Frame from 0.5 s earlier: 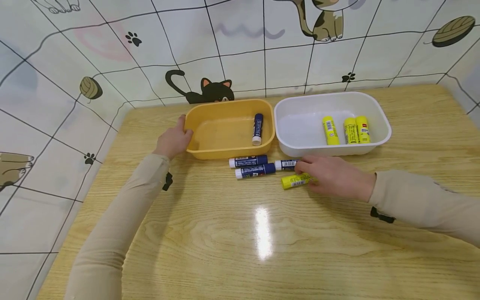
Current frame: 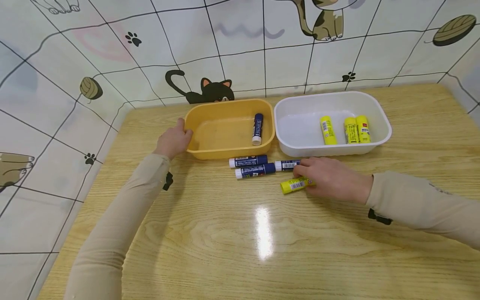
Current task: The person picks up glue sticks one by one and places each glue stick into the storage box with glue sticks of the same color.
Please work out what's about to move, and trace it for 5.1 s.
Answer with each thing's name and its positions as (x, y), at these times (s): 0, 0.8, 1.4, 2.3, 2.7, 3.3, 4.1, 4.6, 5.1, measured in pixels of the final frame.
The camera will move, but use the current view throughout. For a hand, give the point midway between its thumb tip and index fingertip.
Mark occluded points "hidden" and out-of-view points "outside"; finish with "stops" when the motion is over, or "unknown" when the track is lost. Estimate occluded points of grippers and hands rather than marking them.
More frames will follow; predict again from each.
yellow glue stick: (296, 184) (293, 186) (295, 183) (299, 171) (301, 162) (303, 147) (318, 124) (320, 117) (318, 107)
right hand: (305, 185) (299, 188) (302, 185) (308, 176) (309, 168) (318, 154) (332, 131) (333, 122) (332, 113)

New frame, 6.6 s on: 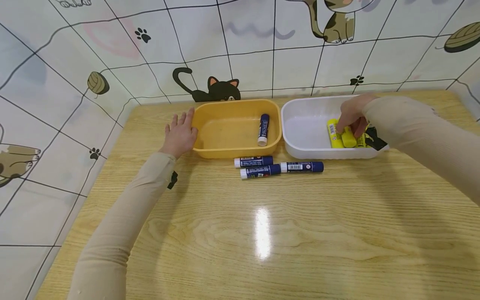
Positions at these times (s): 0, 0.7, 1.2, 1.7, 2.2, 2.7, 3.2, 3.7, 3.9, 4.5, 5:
blue glue stick: (302, 167) (302, 167) (302, 167) (302, 167) (302, 167) (288, 167) (295, 170) (295, 173) (293, 177) (275, 177) (264, 169)

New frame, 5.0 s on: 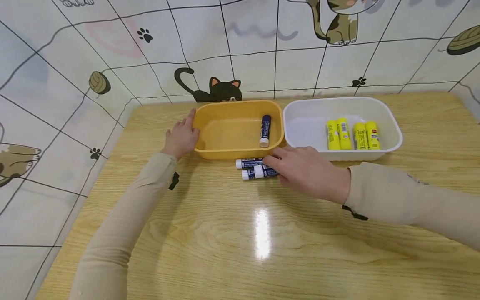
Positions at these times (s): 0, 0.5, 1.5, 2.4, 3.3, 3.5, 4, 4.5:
blue glue stick: (267, 171) (267, 166) (264, 134) (256, 141) (260, 131) stops
right hand: (277, 170) (275, 162) (272, 130) (260, 138) (261, 127) (260, 128) (261, 138) (260, 164)

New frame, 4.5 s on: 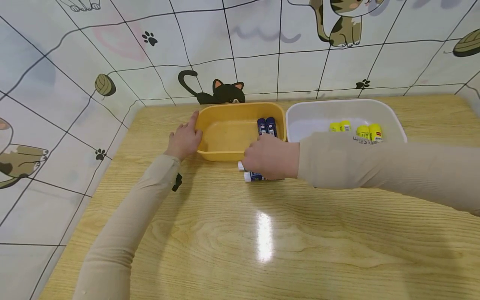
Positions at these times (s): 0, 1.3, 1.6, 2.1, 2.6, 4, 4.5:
blue glue stick: (255, 177) (251, 178) (250, 182) (254, 188) (265, 187) (267, 141) (266, 133)
right hand: (262, 166) (262, 172) (259, 175) (261, 179) (272, 178) (279, 132) (276, 122)

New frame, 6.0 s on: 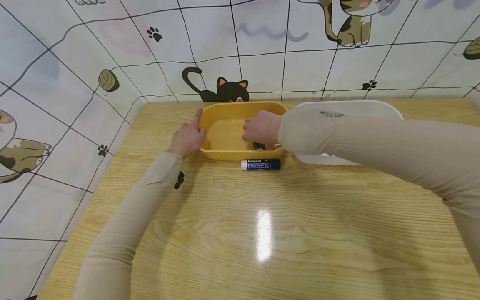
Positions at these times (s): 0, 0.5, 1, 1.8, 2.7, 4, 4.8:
blue glue stick: (259, 146) (258, 145) (263, 136) stops
blue glue stick: (261, 164) (261, 164) (261, 164) (261, 164) (252, 165) (246, 178) (242, 168)
right hand: (265, 144) (267, 146) (263, 136) (262, 152) (268, 168) (261, 173) (260, 162)

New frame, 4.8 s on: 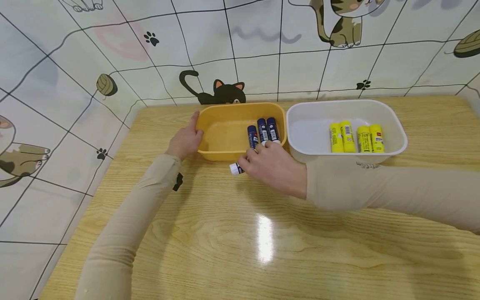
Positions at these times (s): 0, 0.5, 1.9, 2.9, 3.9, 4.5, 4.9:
blue glue stick: (238, 167) (241, 146) (251, 144) (249, 147) (247, 143) (247, 143) hidden
right hand: (256, 162) (258, 140) (261, 138) (254, 142) (244, 130) (249, 137) (252, 146)

